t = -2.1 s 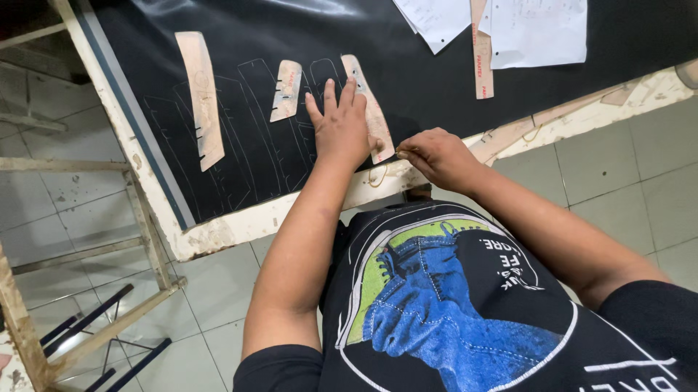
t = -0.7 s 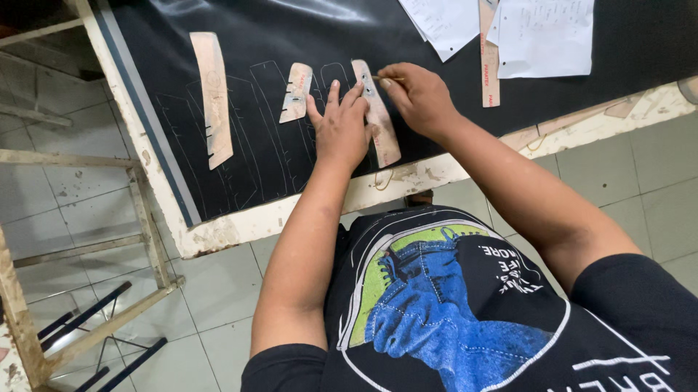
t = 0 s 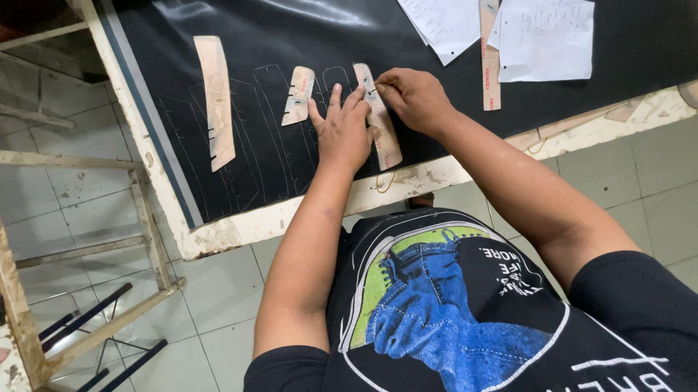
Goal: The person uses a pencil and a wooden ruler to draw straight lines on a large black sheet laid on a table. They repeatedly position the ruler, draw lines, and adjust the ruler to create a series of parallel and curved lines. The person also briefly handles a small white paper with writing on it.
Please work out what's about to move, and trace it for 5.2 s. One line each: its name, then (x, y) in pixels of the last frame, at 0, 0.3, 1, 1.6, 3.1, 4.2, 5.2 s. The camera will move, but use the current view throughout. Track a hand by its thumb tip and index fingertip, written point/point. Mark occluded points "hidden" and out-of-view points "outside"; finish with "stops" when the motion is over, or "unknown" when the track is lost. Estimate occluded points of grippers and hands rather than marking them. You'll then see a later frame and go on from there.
tapered wooden template with two holes: (380, 117) (377, 118) (327, 100) (389, 108) (388, 106) (388, 107) (401, 111)
short yellow pencil: (382, 86) (373, 91) (431, 78) (409, 118) (413, 115) hidden hidden
left hand: (374, 132)/(368, 116) (372, 130)/(365, 109) (335, 123)/(322, 118) (392, 143)/(372, 102) (391, 142)/(376, 104) (408, 136)/(395, 111) (408, 123)/(408, 110)
right hand: (380, 87)/(380, 85) (376, 93)/(376, 91) (424, 82)/(418, 72) (397, 124)/(409, 114) (404, 130)/(402, 109) (380, 91)/(383, 89) (373, 66)/(377, 64)

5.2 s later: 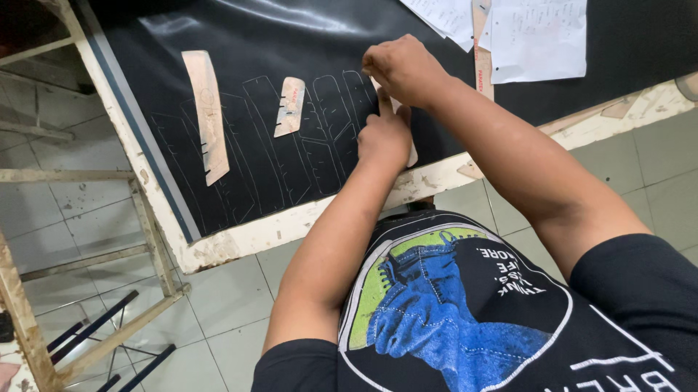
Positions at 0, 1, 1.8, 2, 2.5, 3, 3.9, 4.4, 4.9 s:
tapered wooden template with two holes: (395, 112) (395, 113) (388, 108) (389, 107) (387, 106) (384, 105) (380, 108) (349, 101) (391, 133)
short yellow pencil: hidden (400, 71) (416, 157) (409, 163) (402, 140) (395, 117) (401, 146) hidden hidden
left hand: (403, 125)/(402, 111) (395, 145)/(393, 107) (395, 147)/(380, 104) (395, 146)/(378, 98) (384, 131)/(377, 100) (381, 126)/(374, 100) (380, 130)/(369, 98) (369, 129)/(341, 109) (366, 125)/(356, 112)
right hand: (364, 70)/(367, 66) (399, 70)/(400, 67) (416, 162)/(418, 157) (412, 168)/(411, 162) (403, 156)/(404, 150) (398, 112)/(400, 110) (401, 148)/(402, 142) (419, 69)/(414, 42) (425, 94)/(428, 69)

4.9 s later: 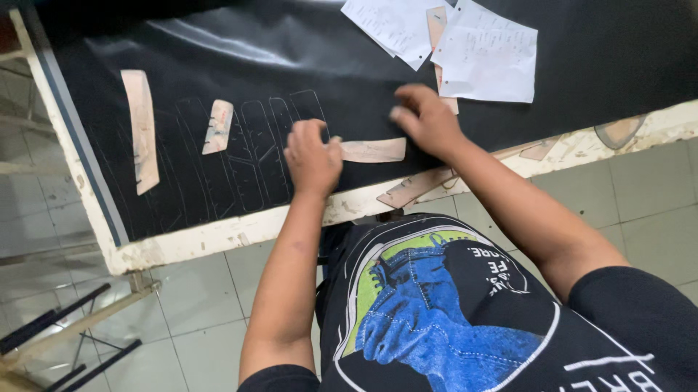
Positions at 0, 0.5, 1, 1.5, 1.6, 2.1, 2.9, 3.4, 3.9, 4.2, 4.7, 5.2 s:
tapered wooden template with two holes: (358, 151) (370, 128) (357, 136) (359, 133) (359, 133) (359, 135) (359, 132) (361, 131) (362, 130) (363, 127) (369, 127) (372, 131)
left hand: (333, 141)/(323, 128) (312, 142)/(308, 131) (356, 169)/(342, 134) (356, 172)/(348, 133) (356, 174)/(348, 134) (357, 174)/(351, 142) (359, 173)/(351, 140) (358, 170)/(352, 139) (377, 164)/(362, 132) (379, 162)/(374, 150) (377, 151)/(376, 133) (371, 141)/(366, 114)
right hand: (393, 115)/(397, 91) (385, 155)/(399, 144) (376, 174)/(371, 137) (381, 166)/(371, 132) (382, 168)/(372, 134) (380, 168)/(373, 136) (382, 169)/(374, 135) (383, 166)/(374, 134) (349, 119)/(353, 116) (346, 134)/(353, 129) (340, 78)/(344, 74) (350, 77)/(354, 75)

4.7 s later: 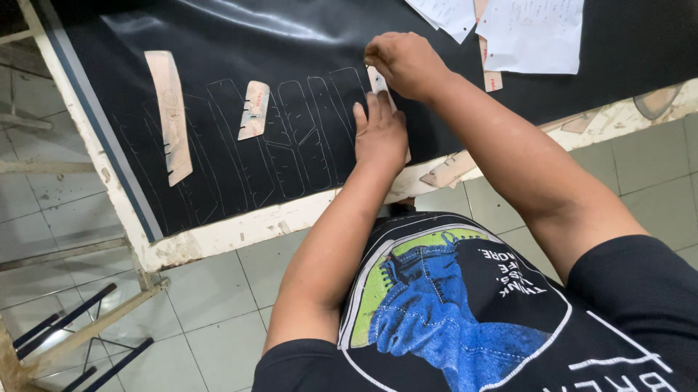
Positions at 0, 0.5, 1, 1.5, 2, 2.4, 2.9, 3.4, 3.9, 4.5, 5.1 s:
tapered wooden template with two holes: (389, 110) (391, 114) (391, 115) (385, 115) (385, 115) (385, 115) (387, 117) (387, 117) (384, 115) (413, 116) (397, 103)
short yellow pencil: hidden hidden (411, 138) (416, 162) (397, 171) (395, 132) (392, 78) (387, 80) (404, 83) (414, 103) (423, 119)
left hand: (398, 134)/(396, 116) (391, 124)/(386, 97) (390, 151)/(384, 109) (389, 154)/(378, 105) (387, 148)/(379, 111) (374, 122)/(378, 118) (382, 134)/(381, 117) (383, 137)/(382, 118) (381, 135)/(376, 112) (398, 120)/(401, 113) (399, 149)/(386, 101)
right hand: (364, 59)/(368, 55) (374, 58)/(377, 56) (415, 141)/(416, 136) (418, 164)/(418, 159) (400, 177)/(397, 169) (392, 149)/(392, 144) (397, 81)/(397, 74) (390, 82)/(390, 79) (401, 85)/(402, 88) (433, 114)/(423, 127) (409, 129)/(413, 117)

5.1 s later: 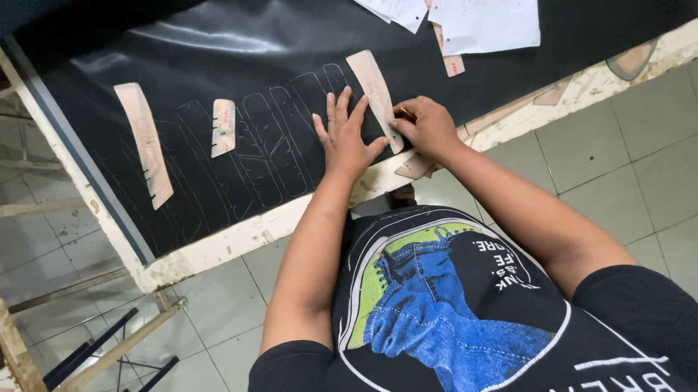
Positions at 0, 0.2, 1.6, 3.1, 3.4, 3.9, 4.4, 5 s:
left hand: (386, 144)/(366, 98) (386, 144)/(366, 99) (386, 143)/(365, 99) (399, 125)/(393, 110) (400, 127)/(395, 113) (398, 131)/(395, 118) (393, 138)/(391, 117) (392, 142)/(387, 116)
right hand: (393, 123)/(396, 111) (398, 124)/(394, 109) (398, 126)/(391, 109) (349, 58)/(350, 52) (343, 50)/(345, 44) (371, 40)/(374, 38) (411, 123)/(409, 118) (407, 158)/(407, 152)

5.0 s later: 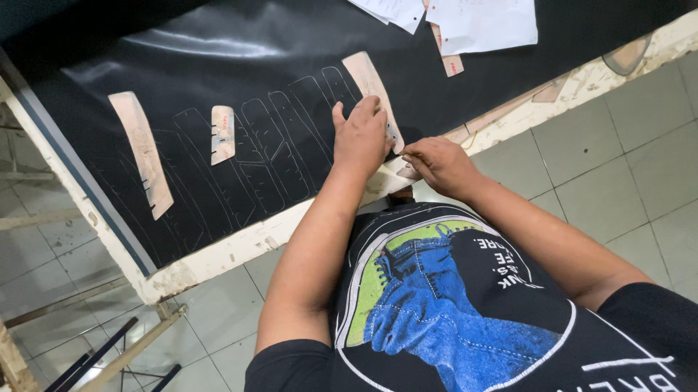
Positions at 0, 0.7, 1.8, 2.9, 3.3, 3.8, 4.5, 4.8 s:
tapered wooden template with two holes: (380, 100) (379, 101) (375, 101) (312, 119) (295, 119) (278, 118) (283, 120) (319, 124)
short yellow pencil: hidden (380, 120) (401, 131) (412, 95) (416, 125) (410, 135) (427, 66) (402, 66)
long notched wooden template with angled end: (436, 152) (436, 152) (436, 152) (436, 152) (434, 150) (433, 149) (439, 105) (387, 121)
left hand: (390, 143)/(385, 117) (366, 115)/(381, 112) (375, 127)/(376, 111) (296, 167)/(277, 148) (292, 170)/(282, 156) (277, 171)/(264, 155) (281, 169)/(268, 154) (321, 171)/(319, 162)
right hand: (406, 159)/(406, 153) (385, 125)/(384, 121) (403, 133)/(402, 129) (403, 108)/(394, 102) (426, 163)/(418, 124) (422, 157)/(417, 134) (416, 82)/(413, 75) (384, 94)/(380, 89)

